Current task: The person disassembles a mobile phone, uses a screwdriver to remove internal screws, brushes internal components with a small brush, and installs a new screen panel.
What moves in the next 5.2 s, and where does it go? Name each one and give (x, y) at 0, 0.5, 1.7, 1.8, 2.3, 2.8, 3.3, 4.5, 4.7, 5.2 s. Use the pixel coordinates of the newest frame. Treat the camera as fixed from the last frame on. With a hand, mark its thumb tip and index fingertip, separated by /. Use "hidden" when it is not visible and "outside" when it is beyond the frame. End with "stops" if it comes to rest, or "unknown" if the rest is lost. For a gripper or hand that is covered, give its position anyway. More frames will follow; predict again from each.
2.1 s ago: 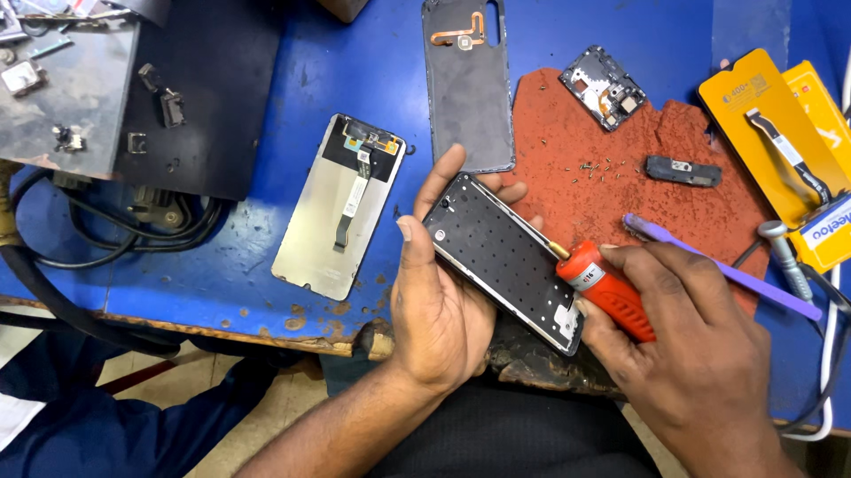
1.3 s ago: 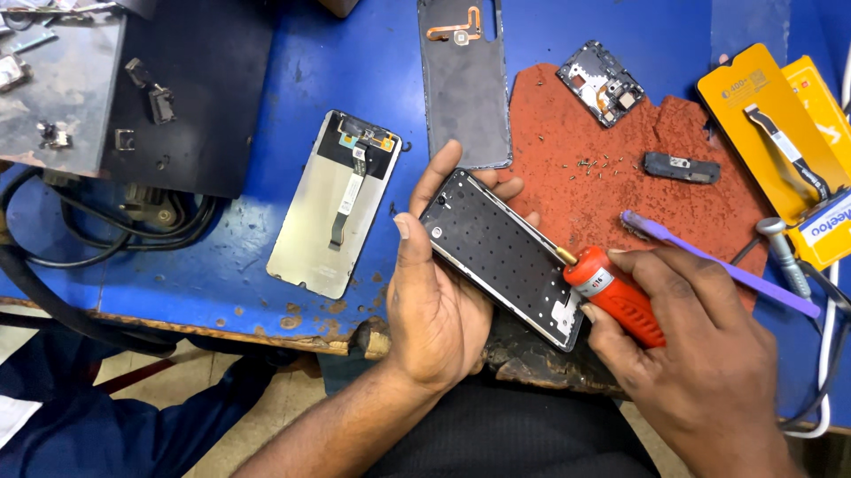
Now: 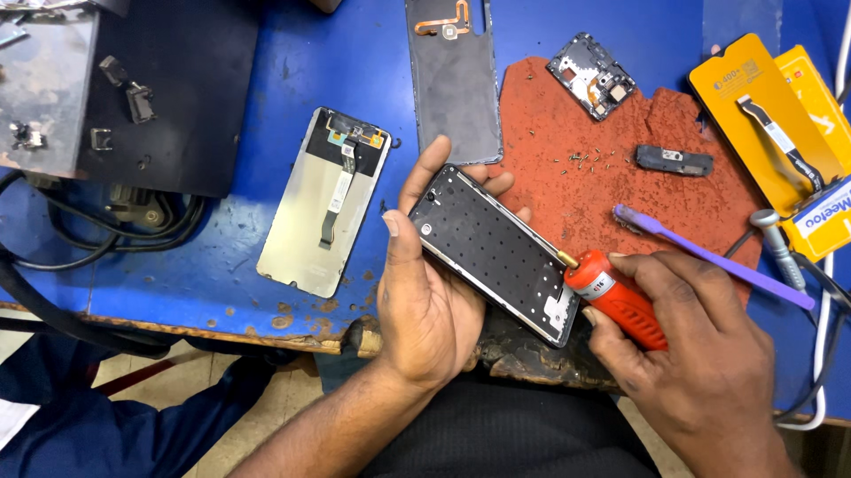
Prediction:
black phone chassis: (495, 255) (494, 253) (493, 254) (493, 254) (492, 255) (492, 255) (489, 258) (503, 258) (500, 254) (440, 268)
red electric rotary tool: (613, 297) (618, 301) (608, 297) (608, 297) (608, 295) (603, 292) (589, 279) (677, 273) (819, 257) outside
left hand: (379, 214)/(441, 144) (379, 212)/(440, 143) (382, 216)/(442, 143) (381, 216)/(441, 143) (378, 217)/(440, 145) (379, 216)/(441, 146) (380, 216)/(441, 145) (404, 215)/(452, 148) (390, 211)/(455, 146) (353, 182)/(438, 147)
right hand: (596, 318)/(623, 263) (602, 323)/(628, 268) (593, 320)/(622, 263) (593, 321)/(622, 264) (592, 319)/(621, 262) (588, 316)/(615, 258) (576, 303)/(605, 243) (651, 285)/(713, 232) (772, 270)/(818, 239) outside

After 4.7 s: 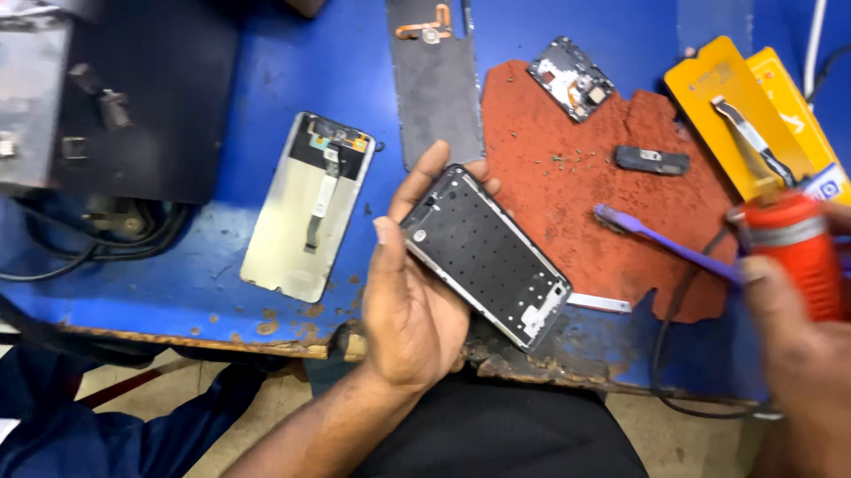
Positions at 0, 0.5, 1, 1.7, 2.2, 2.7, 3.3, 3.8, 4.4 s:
black phone chassis: (485, 256) (425, 273) (498, 303) (493, 295) (488, 293) (489, 302) (487, 312) (491, 298) (486, 241)
red electric rotary tool: (791, 252) outside outside stops
thin metal blade: (598, 303) (598, 303) hidden hidden (543, 203) (526, 280) (509, 358) (520, 357) (534, 355)
left hand: (374, 216)/(438, 149) (335, 189)/(421, 151) (549, 201)/(533, 182) (509, 166)/(507, 184) (498, 158)/(495, 192) (505, 177)/(500, 201) (509, 179)/(507, 195) (506, 178)/(504, 195) (445, 234)/(466, 139)
right hand: (748, 265)/(789, 234) outside (566, 312)/(581, 299) (546, 210)/(542, 191) (535, 207)/(536, 190) (526, 260)/(528, 239) (511, 376)/(510, 353) (518, 385)/(514, 378) (553, 350)/(540, 347)

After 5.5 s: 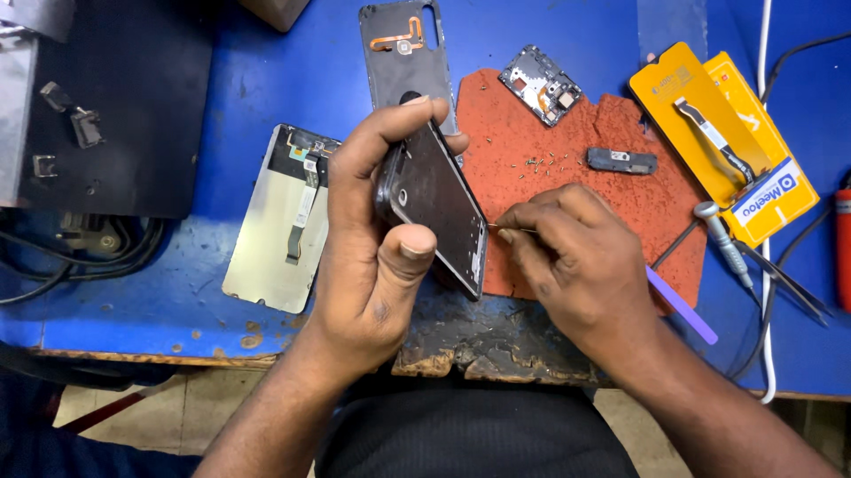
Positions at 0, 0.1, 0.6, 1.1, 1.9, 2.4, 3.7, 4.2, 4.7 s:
black phone chassis: (439, 206) (441, 209) (443, 266) (461, 285) (485, 331) (383, 308) (302, 245) (330, 278) (268, 277)
thin metal blade: (513, 228) (505, 233) (495, 296) (512, 260) (527, 327) (526, 301) (577, 373) stops
purple toothbrush: (665, 289) (665, 289) (665, 289) (665, 289) (665, 289) (665, 289) (462, 356) (543, 257) (562, 343)
left hand: (420, 247)/(407, 125) (432, 271)/(415, 143) (457, 380)/(424, 274) (504, 387)/(472, 331) (490, 419)/outside (395, 420)/(292, 285) (61, 269)/(194, 140) (121, 289)/(250, 154) (14, 319)/(194, 116)
right hand: (510, 240)/(509, 221) (509, 245)/(508, 225) (502, 315)/(503, 292) (509, 270)/(510, 250) (518, 334)/(518, 317) (551, 301)/(556, 284) (509, 331)/(519, 330) (545, 250)/(553, 227) (567, 316)/(561, 290)

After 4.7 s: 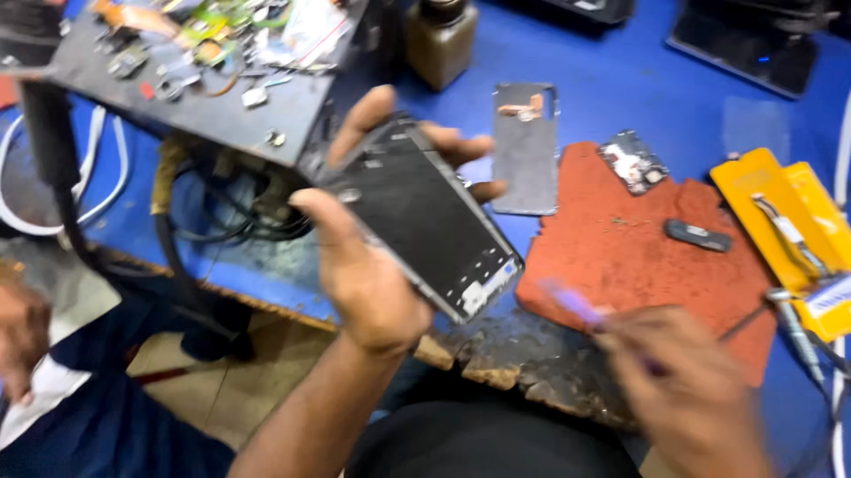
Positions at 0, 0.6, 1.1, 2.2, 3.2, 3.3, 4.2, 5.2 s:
black phone chassis: (419, 219) (484, 286) (527, 336) (488, 295) (522, 329) (535, 341) (501, 278) (406, 243)
purple toothbrush: (614, 335) (620, 199) (624, 165) (697, 222) (595, 273) stops
new yellow-backed screen panel: (771, 223) (771, 223) (771, 223) (771, 223) (753, 180) (765, 171) (776, 243) (668, 280)
left hand: (299, 200)/(396, 118) (509, 255)/(527, 177) (548, 329)/(582, 233) (503, 281)/(530, 192) (539, 322)/(567, 216) (557, 351)/(597, 242) (443, 205)/(502, 157) (330, 207)/(382, 136)
right hand: (617, 332)/(613, 306) (623, 232)/(630, 205) (647, 222)/(635, 181) (702, 251)/(705, 222) (759, 230)/(805, 185) (780, 219)/(815, 174) outside/(724, 180) (645, 298)/(690, 213)

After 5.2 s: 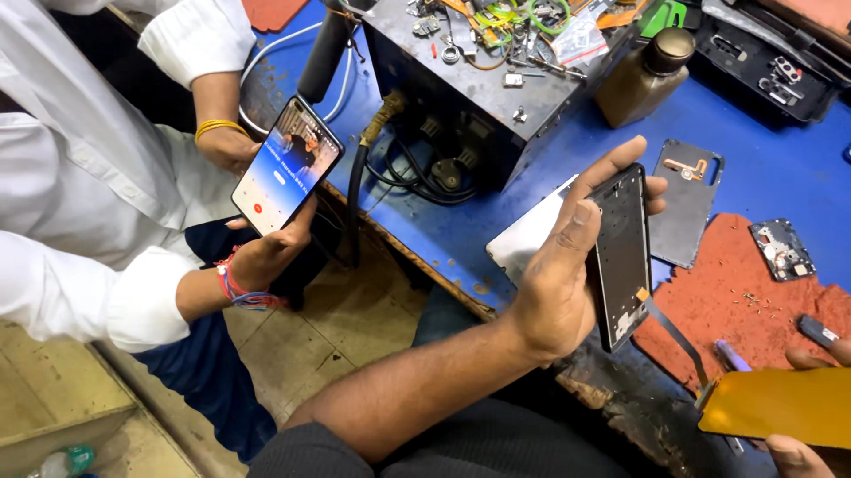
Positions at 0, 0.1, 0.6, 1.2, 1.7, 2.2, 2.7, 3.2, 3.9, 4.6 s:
black phone chassis: (621, 255) (628, 254) (624, 246) (650, 253) (680, 280) (701, 302) (711, 318) (674, 303) (641, 313) (651, 324)
new yellow-backed screen panel: (785, 406) (795, 414) (823, 443) (812, 441) (813, 435) (768, 412) (753, 373) (695, 311) (645, 314) (655, 326)
left hand: (582, 199)/(632, 160) (580, 197)/(630, 160) (560, 197)/(616, 145) (598, 220)/(639, 153) (645, 271)/(674, 187) (675, 311)/(697, 220) (696, 326)/(723, 236) (684, 339)/(716, 249) (694, 281)/(716, 203) (708, 278)/(735, 222)
right hand: (760, 412)/(838, 351) (763, 421)/outside (746, 469)/outside (729, 474)/outside (725, 469)/outside (675, 442)/(840, 377) (658, 413)/(821, 359) (624, 371)/(692, 316) (654, 402)/(646, 384) (662, 395)/(653, 370)

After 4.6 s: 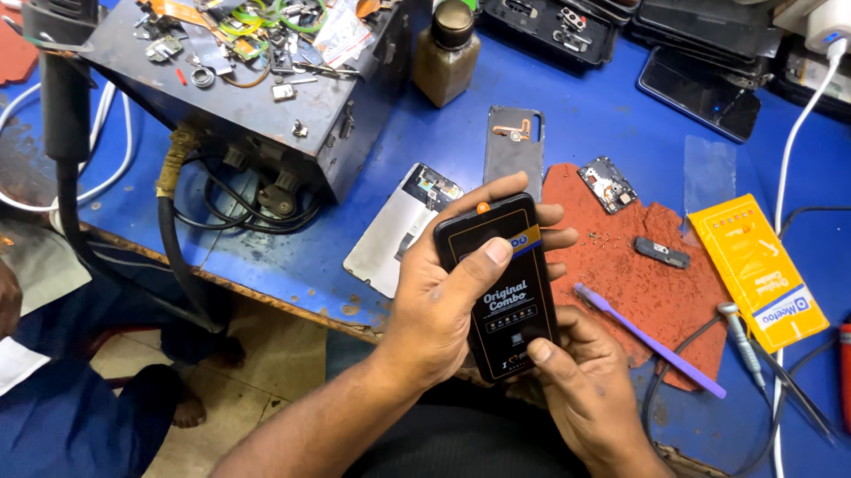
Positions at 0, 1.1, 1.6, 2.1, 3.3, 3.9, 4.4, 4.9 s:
black phone chassis: (499, 288) (500, 298) (500, 302) (492, 280) (482, 294) (490, 309) stops
left hand: (503, 239)/(521, 179) (507, 245)/(535, 200) (507, 252)/(534, 203) (487, 225)/(510, 174) (500, 291)/(526, 259) (494, 329)/(527, 293) (509, 325)/(536, 295) (508, 325)/(530, 300)
right hand: (538, 345)/(528, 324) (539, 360)/(530, 328) (537, 362)/(529, 329) (535, 346)/(531, 310) (500, 377)/(515, 335) (532, 325)/(543, 313) (678, 300)/(706, 306) (537, 312)/(537, 288)

